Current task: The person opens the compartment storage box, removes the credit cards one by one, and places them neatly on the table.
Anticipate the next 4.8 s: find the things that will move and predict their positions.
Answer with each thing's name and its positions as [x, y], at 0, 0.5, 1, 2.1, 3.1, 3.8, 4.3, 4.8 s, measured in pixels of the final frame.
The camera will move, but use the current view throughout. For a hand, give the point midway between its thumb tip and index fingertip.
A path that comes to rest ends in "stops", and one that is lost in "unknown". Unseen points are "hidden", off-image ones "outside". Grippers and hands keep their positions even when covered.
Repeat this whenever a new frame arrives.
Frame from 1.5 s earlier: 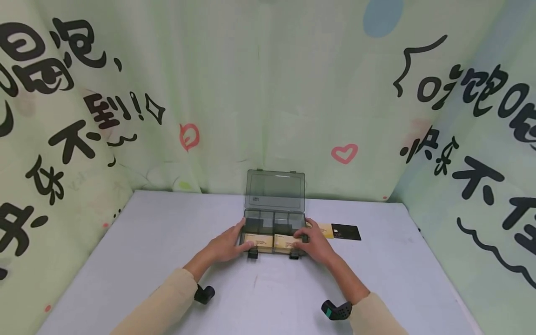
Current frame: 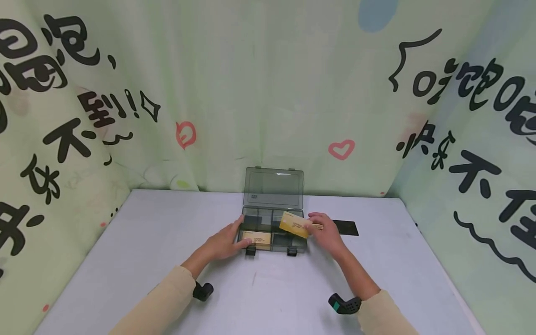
gold credit card: [295, 224] [307, 225] [317, 230] [323, 244] stops
right hand: [312, 223] [324, 221] [333, 222] [338, 235] [332, 240] [326, 230] [317, 224] [305, 224]

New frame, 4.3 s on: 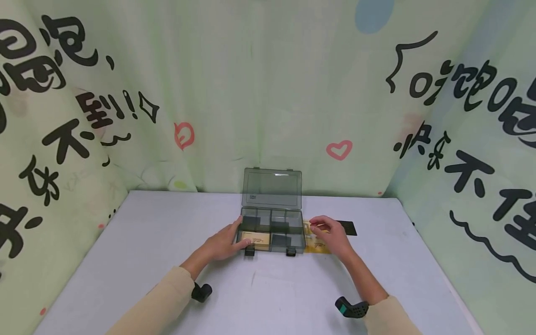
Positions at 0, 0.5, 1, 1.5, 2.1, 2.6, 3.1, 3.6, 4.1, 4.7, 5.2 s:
right hand: [316, 224] [304, 224] [296, 223] [292, 222] [282, 227] [276, 229] [270, 233] stops

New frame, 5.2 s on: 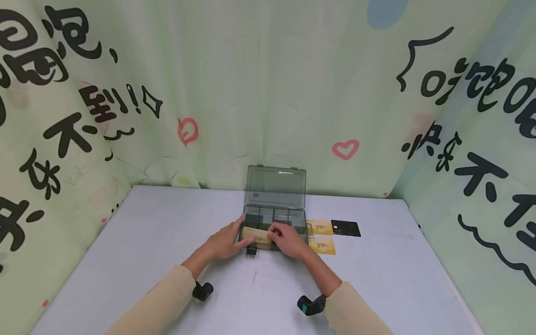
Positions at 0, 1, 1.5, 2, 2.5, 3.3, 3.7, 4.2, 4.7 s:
gold credit card: [257, 235] [277, 222] [288, 224] [297, 227] [305, 227] [321, 228] [327, 231] [336, 235] [343, 239]
right hand: [275, 233] [294, 220] [304, 218] [313, 220] [322, 220] [339, 220] [344, 222] [353, 227] [360, 232]

